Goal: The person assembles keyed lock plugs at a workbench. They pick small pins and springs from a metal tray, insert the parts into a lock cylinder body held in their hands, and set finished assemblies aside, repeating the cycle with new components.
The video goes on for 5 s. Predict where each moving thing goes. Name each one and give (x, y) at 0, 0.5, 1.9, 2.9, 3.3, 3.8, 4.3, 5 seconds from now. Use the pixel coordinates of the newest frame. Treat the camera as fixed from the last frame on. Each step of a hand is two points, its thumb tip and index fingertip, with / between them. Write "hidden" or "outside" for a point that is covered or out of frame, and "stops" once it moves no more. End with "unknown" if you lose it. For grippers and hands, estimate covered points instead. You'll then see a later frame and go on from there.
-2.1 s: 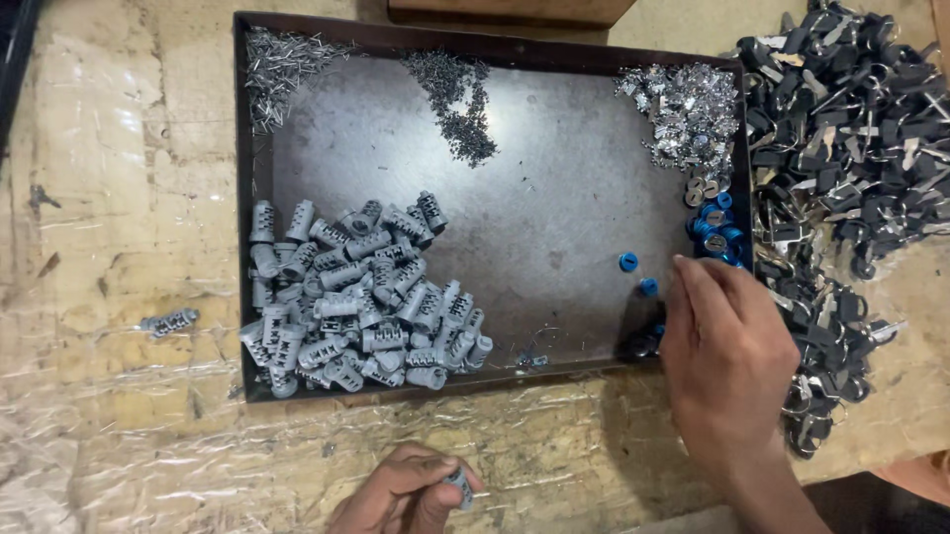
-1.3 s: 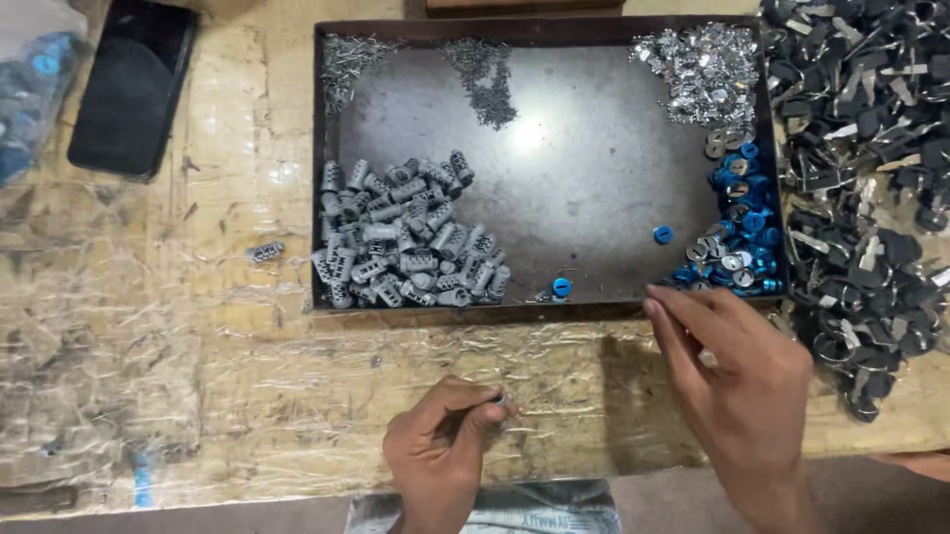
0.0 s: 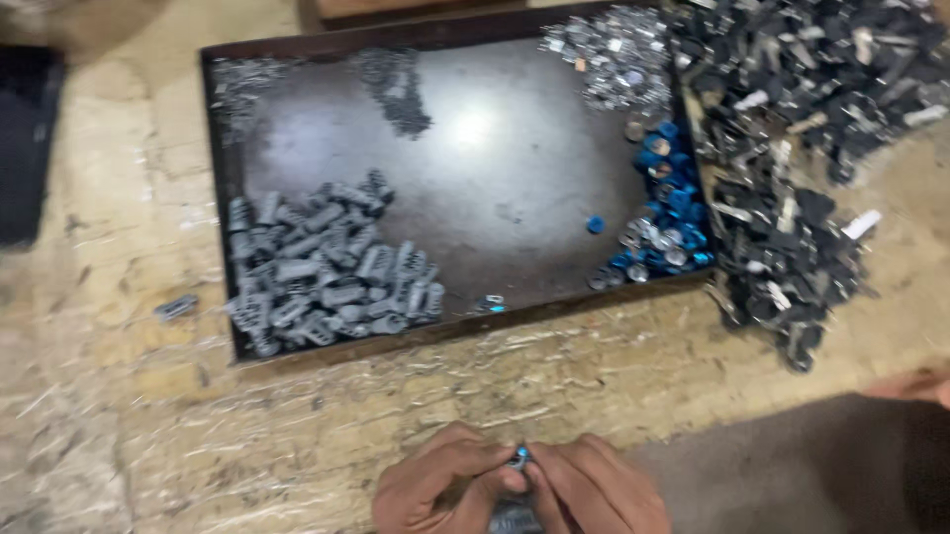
gray lock plug: (515, 463) hidden (487, 450) (480, 433) (486, 413) (493, 389) (487, 388) (477, 386)
blue lock cap: (521, 452) hidden (496, 444) (485, 428) hidden hidden hidden (493, 389)
pair of black-headed keys: hidden hidden (569, 404) (544, 408) (525, 381) (528, 371) (507, 371) (507, 371)
small silver lock shutter: hidden hidden hidden hidden hidden hidden (533, 365) (533, 385)
left hand: (503, 465)/(494, 450) (506, 522)/(516, 504) (492, 451)/(510, 435) (479, 430)/(494, 423) (503, 395)/(513, 382) (513, 413)/(510, 387) (507, 401)/(511, 399) (460, 375)/(462, 378)
right hand: (524, 456)/(532, 446) (512, 523)/(524, 525) (590, 428)/(598, 358) (544, 416)/(536, 438) (539, 406)/(551, 394) (588, 66)/(608, 71) (543, 344)/(539, 345) (486, 117)/(477, 106)

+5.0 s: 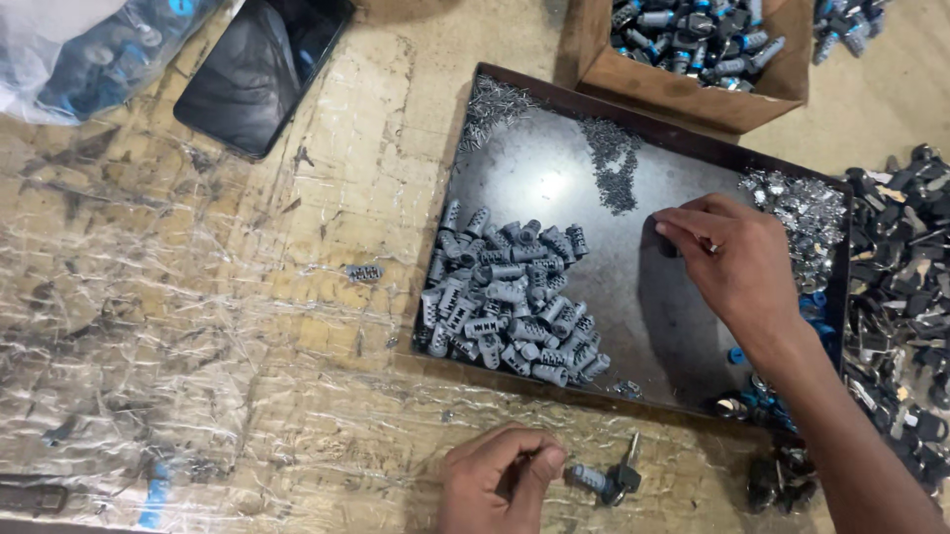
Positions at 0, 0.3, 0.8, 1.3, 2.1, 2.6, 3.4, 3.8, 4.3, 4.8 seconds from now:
small silver lock shutter: (624, 490) (628, 502) (634, 523) outside hidden hidden hidden (613, 524) (606, 521) hidden
left hand: (555, 450)/(553, 453) (548, 454)/(546, 463) (623, 522)/(623, 526) outside (593, 501)/(585, 506) (566, 458)/(556, 466) (554, 452)/(557, 460) (598, 514)/(608, 521) (602, 532)/(606, 531) (558, 475)/(565, 477)
right hand: (664, 232)/(659, 218) (663, 228)/(663, 220) outside outside (664, 455)/(655, 441) (536, 149)/(521, 129) (654, 386)/(650, 377) outside outside (615, 479)/(604, 460)

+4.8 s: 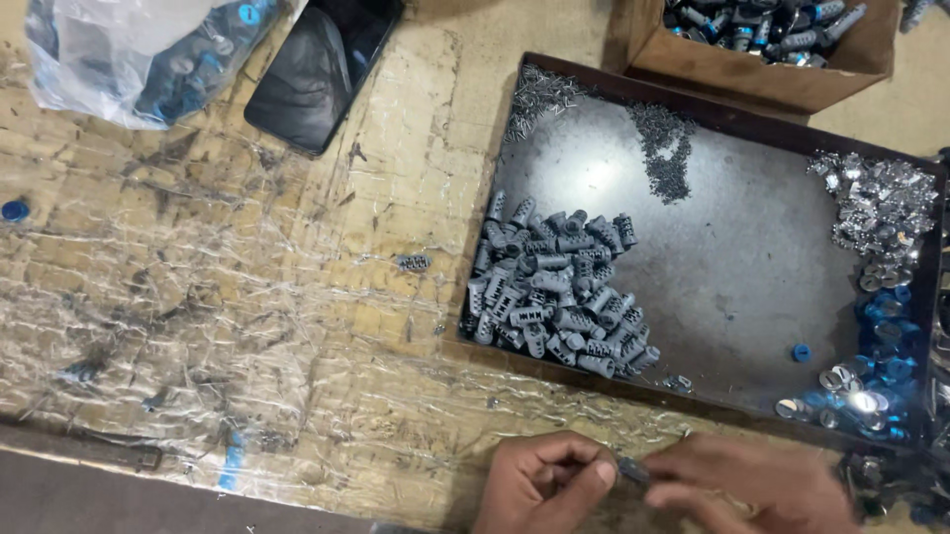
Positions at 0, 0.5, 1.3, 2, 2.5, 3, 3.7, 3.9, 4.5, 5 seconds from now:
gray lock plug: (628, 469) (628, 469) (628, 469) (628, 469) (628, 469) (628, 469) (628, 469) (628, 469) (628, 469) (640, 512)
blue lock cap: (653, 484) (653, 484) (653, 484) (653, 484) (653, 484) (653, 484) (653, 484) (653, 484) (653, 484) (656, 512)
pair of black-headed keys: (675, 476) (675, 476) (675, 476) (675, 476) (675, 476) (675, 476) (675, 476) (675, 476) (675, 476) (679, 513)
gray lock plug: hidden hidden outside outside (586, 496) (575, 495) outside outside (592, 518) (565, 498)
blue lock cap: (800, 352) (800, 352) (800, 352) (800, 352) (800, 352) (800, 352) outside outside (624, 525) (596, 502)
left hand: (604, 470)/(611, 473) (583, 459)/(590, 473) (656, 525)/outside outside (583, 482)/(584, 479) (575, 483)/(569, 478) outside outside (611, 527)/(604, 502) (573, 501)/(580, 492)
right hand: (664, 477)/(653, 458) (686, 280)/(691, 240) outside/(692, 524) outside (802, 433)/(816, 420) (796, 348)/(804, 327) outside outside outside/(682, 509) (687, 509)/(679, 494)

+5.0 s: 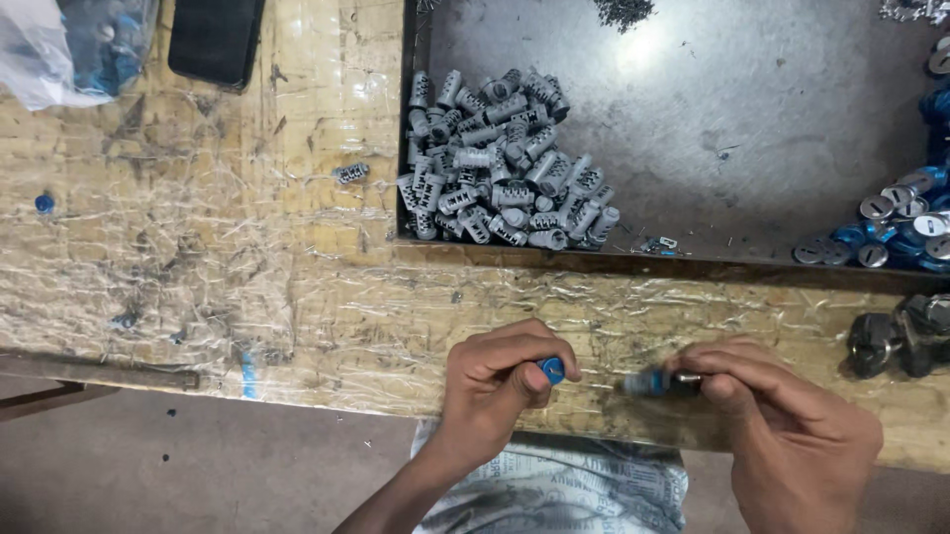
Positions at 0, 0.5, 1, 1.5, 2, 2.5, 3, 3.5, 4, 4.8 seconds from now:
gray lock plug: (643, 384) (633, 420) (623, 455) hidden hidden hidden hidden hidden hidden hidden
pair of black-headed keys: (689, 381) (592, 442) (617, 410) (623, 376) (612, 396) (706, 167) outside hidden hidden hidden
gray lock plug: (545, 375) (562, 415) (588, 399) (584, 364) hidden hidden hidden hidden hidden hidden
blue lock cap: (551, 369) (572, 418) (597, 401) (589, 361) (671, 171) outside outside hidden hidden hidden
left hand: (543, 375)/(571, 371) (557, 416)/(581, 399) (581, 402)/(595, 375) (586, 354)/(597, 338) (594, 343)/(561, 380) (590, 353)/(580, 397) (529, 314)/(541, 348) (559, 357)/(552, 351) (533, 322)/(534, 343) (605, 348)/(616, 347)
right hand: (704, 377)/(695, 363) (607, 442)/(614, 427) (635, 385)/(641, 382) (614, 362)/(629, 310) (630, 377)/(639, 387) (612, 380)/(627, 395) outside outside outside (689, 361)/(668, 320)

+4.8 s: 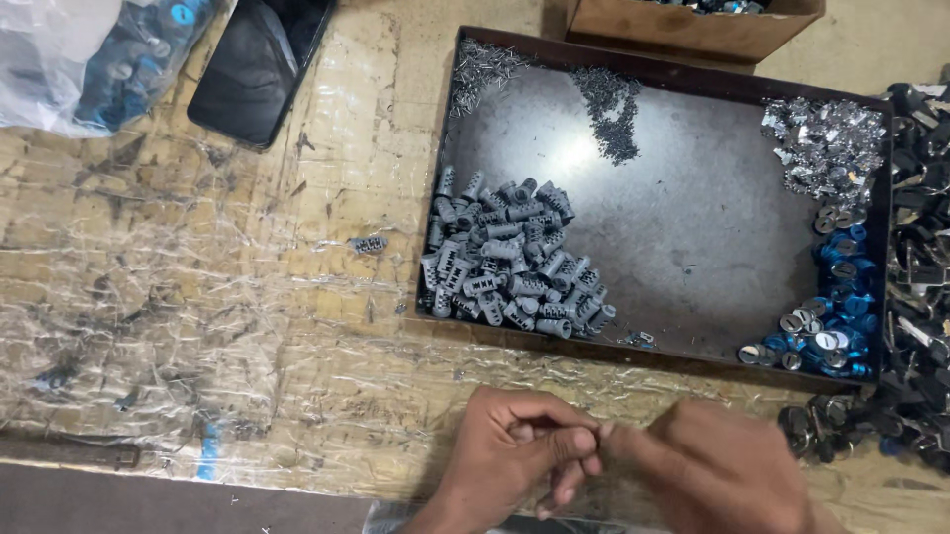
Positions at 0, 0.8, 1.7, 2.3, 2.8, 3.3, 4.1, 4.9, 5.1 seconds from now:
small silver lock shutter: (598, 433) hidden (629, 453) hidden hidden hidden hidden (596, 427) (614, 444)
left hand: (587, 434)/(595, 433) (564, 414)/(564, 422) (612, 458)/(617, 461) (565, 415)/(568, 429) (576, 411)/(577, 414) (580, 417)/(579, 420) (578, 415)/(576, 420) (575, 410)/(584, 423) (596, 442)/(611, 445)
right hand: (656, 448)/(640, 411) (674, 208)/(677, 201) (661, 455)/(634, 439) (702, 298)/(694, 304) (516, 95)/(526, 81) (536, 92)/(541, 81) (531, 94)/(534, 78) (604, 431)/(631, 432) (613, 453)/(634, 466)

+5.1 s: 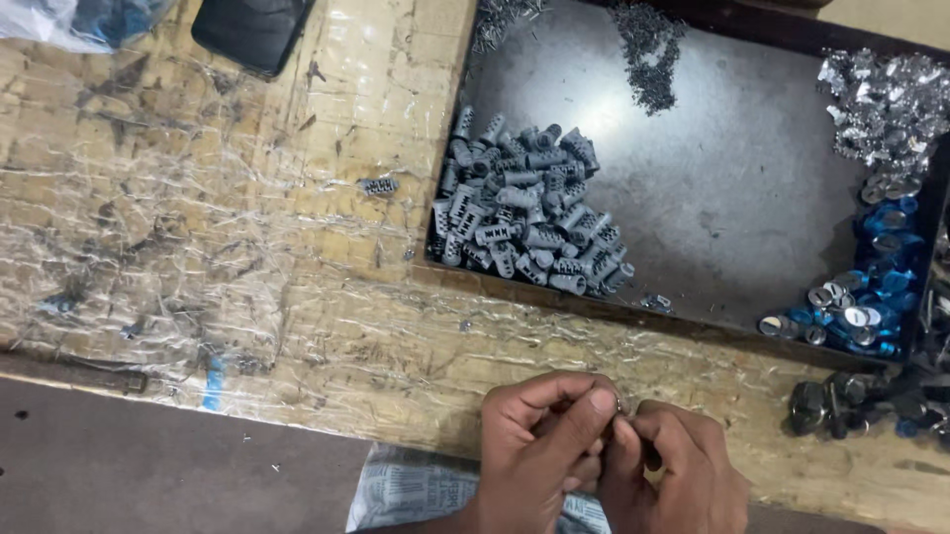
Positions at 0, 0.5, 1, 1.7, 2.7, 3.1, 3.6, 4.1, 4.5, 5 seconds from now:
gray lock plug: hidden hidden hidden hidden (650, 450) (639, 454) (625, 448) (573, 419) (559, 417) (576, 442)
blue lock cap: hidden hidden hidden hidden hidden hidden hidden hidden (907, 205) (809, 225)
small silver lock shutter: (619, 405) (655, 461) (638, 439) hidden (648, 431) hidden hidden hidden hidden hidden
left hand: (601, 402)/(616, 406) (634, 456)/(650, 457) (623, 436)/(634, 442) (580, 373)/(579, 384) (635, 432)/(635, 445) (629, 442)/(631, 444) (613, 442)/(604, 439) (581, 435)/(575, 418) (555, 403)/(551, 397) (568, 444)/(570, 421)
right hand: (616, 415)/(636, 430) (648, 460)/(660, 490) (631, 443)/(653, 445) (606, 153)/(616, 126) (656, 458)/(666, 425) (638, 464)/(657, 434) (617, 458)/(636, 420) (561, 443)/(579, 411) (911, 225)/(927, 233) (834, 260)/(826, 233)

